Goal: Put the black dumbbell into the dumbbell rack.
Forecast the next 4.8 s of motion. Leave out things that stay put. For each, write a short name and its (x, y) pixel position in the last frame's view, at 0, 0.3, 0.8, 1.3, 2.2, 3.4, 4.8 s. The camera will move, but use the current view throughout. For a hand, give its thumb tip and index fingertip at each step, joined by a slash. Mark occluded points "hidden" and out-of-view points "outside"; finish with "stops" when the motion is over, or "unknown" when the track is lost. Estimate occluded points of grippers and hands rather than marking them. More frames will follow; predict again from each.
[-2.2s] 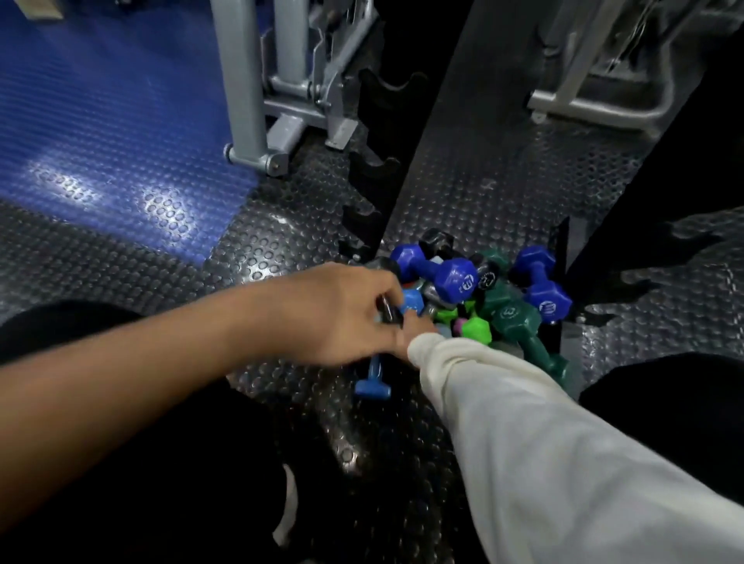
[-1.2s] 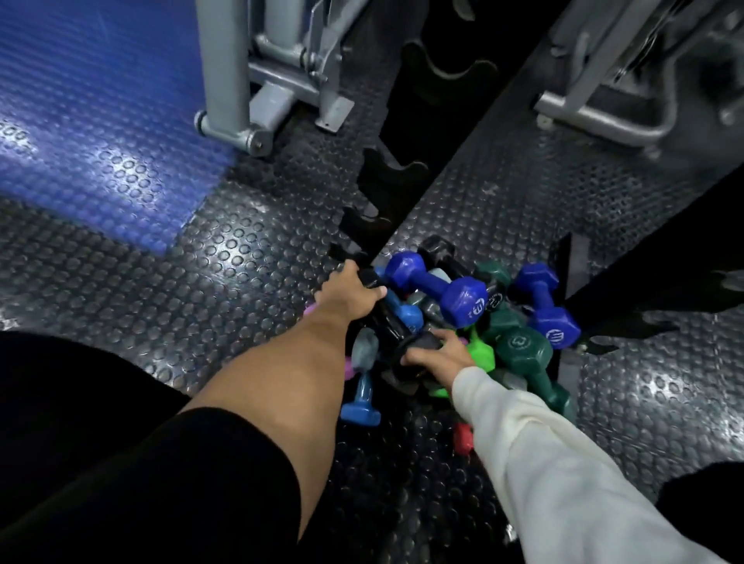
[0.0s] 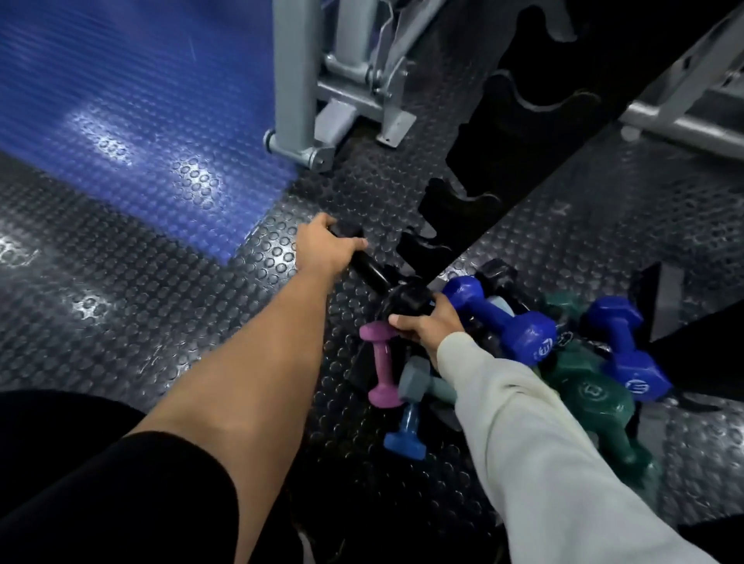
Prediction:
black dumbbell: (374, 272) (389, 251) (397, 250) (397, 247) (400, 237) (395, 255) (404, 266)
left hand: (367, 244)/(340, 232) (393, 221)/(369, 203) (390, 222)/(377, 191) (396, 198)/(389, 195) (394, 203)/(395, 188) (417, 215)/(428, 217) (417, 273)/(395, 269)
right hand: (383, 320)/(410, 294) (386, 300)/(409, 290) (397, 293)/(435, 280) (382, 295)/(418, 294) (402, 292)/(404, 267) (401, 298)/(402, 274) (469, 220)/(469, 235)

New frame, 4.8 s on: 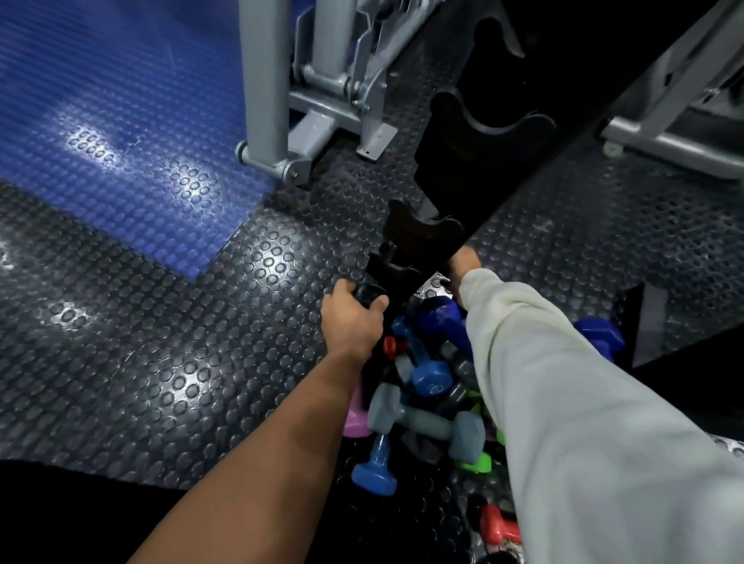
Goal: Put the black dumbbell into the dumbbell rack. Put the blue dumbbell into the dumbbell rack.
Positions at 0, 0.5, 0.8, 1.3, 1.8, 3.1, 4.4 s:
blue dumbbell: (457, 329) (457, 329) (457, 329) (457, 329) (472, 338) (467, 340) (349, 334)
left hand: (387, 295)/(364, 290) (384, 300)/(355, 294) (396, 344)/(347, 304) (452, 363)/(431, 342) (454, 339)/(447, 295) (449, 320)/(421, 309) (306, 318)/(273, 311)
right hand: (444, 238)/(444, 253) (503, 226)/(484, 264) (558, 290)/(561, 300) (532, 379)/(551, 350) (485, 381)/(518, 338) (479, 387)/(513, 340) (383, 387)/(411, 312)

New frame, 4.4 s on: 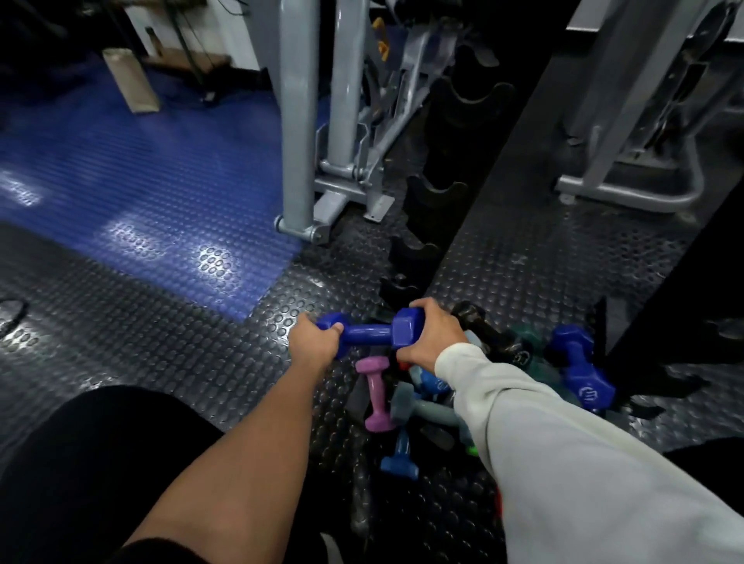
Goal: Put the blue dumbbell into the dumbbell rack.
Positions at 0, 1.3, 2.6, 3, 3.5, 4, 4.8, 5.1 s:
blue dumbbell: (370, 334) (388, 262) (395, 262) (398, 263) stops
left hand: (339, 325)/(314, 324) (383, 240)/(375, 216) (387, 226)/(386, 213) (403, 226)/(405, 222) (398, 243)/(403, 240) (395, 286)/(370, 269) (413, 292)/(371, 282) (415, 291)/(379, 275)
right hand: (397, 357)/(411, 308) (388, 281)/(392, 289) (387, 293)/(395, 298) (391, 295)/(390, 308) (388, 289)/(395, 327) (483, 238)/(472, 243) (457, 266)/(444, 256) (441, 285)/(437, 277)

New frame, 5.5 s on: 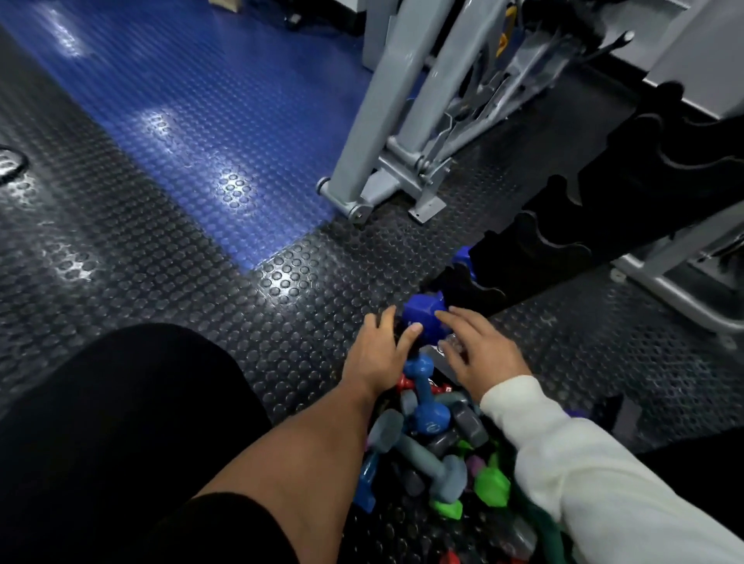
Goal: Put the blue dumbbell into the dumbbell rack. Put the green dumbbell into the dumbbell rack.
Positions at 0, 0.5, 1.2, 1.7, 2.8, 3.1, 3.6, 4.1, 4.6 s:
dark green dumbbell: (542, 523) (542, 523) (542, 523) (542, 523) (542, 523) (542, 523) (542, 523) (542, 523) (566, 547)
left hand: (417, 322)/(396, 309) (395, 318)/(378, 313) (409, 358)/(404, 329) (398, 314)/(406, 328) (444, 308)/(425, 307) (444, 306)/(419, 303) (447, 336)/(399, 328) (543, 447)/(513, 443) (577, 534)/(568, 479)

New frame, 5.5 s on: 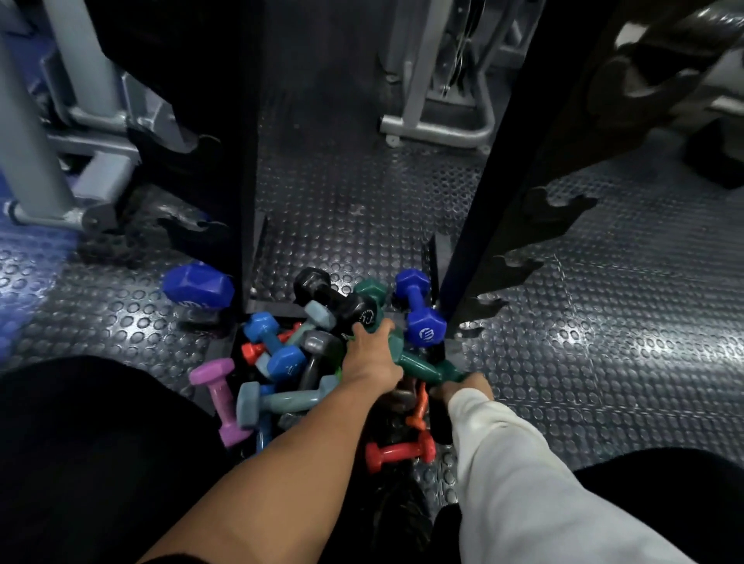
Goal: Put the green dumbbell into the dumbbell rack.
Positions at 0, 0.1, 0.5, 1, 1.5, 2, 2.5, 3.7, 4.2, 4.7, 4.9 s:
dark green dumbbell: (420, 366) (413, 360) (363, 329) (169, 252) (124, 225) (137, 205) (163, 198) (161, 189) (156, 183) (162, 174) (159, 169)
left hand: (392, 372)/(393, 328) (385, 367)/(384, 323) (325, 346)/(313, 294) (111, 282)/(72, 202) (58, 209)/(74, 161) (99, 172)/(104, 128) (141, 162)/(128, 116) (153, 148)/(129, 97) (130, 139)/(130, 110) (165, 124)/(157, 87) (157, 133)/(163, 83)
right hand: (437, 385)/(455, 388) (429, 384)/(450, 372) (385, 350)/(418, 321) (221, 313)/(269, 206) (182, 275)/(206, 237) (173, 250)/(210, 238) (217, 222)/(211, 254) (156, 260)/(215, 233) (165, 264)/(200, 219) (158, 247)/(202, 219) (180, 260)/(136, 200)

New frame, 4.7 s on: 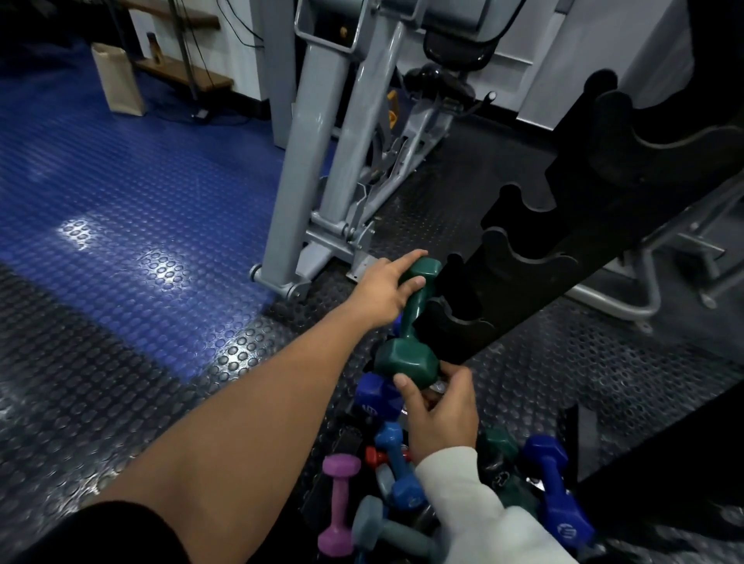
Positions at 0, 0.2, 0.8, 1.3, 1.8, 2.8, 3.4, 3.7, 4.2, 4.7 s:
dark green dumbbell: (413, 316) (414, 313) (415, 321) (419, 334) (415, 338) (423, 329) (423, 327) (421, 343) stops
left hand: (421, 277)/(423, 249) (412, 281)/(433, 252) (419, 287)/(435, 277) (421, 292)/(430, 276) (409, 297)/(423, 281) (441, 359)/(393, 353) (441, 364)/(388, 333) (382, 311)/(389, 313) (420, 283)/(433, 293) (432, 287)/(437, 295)
right hand: (401, 377)/(434, 363) (404, 388)/(404, 340) (397, 366)/(403, 325) (421, 394)/(428, 351) (418, 386)/(422, 349) (484, 314)/(477, 317) (472, 326)/(464, 330) (466, 393)/(471, 380) (417, 392)/(422, 354) (422, 387)/(426, 356)

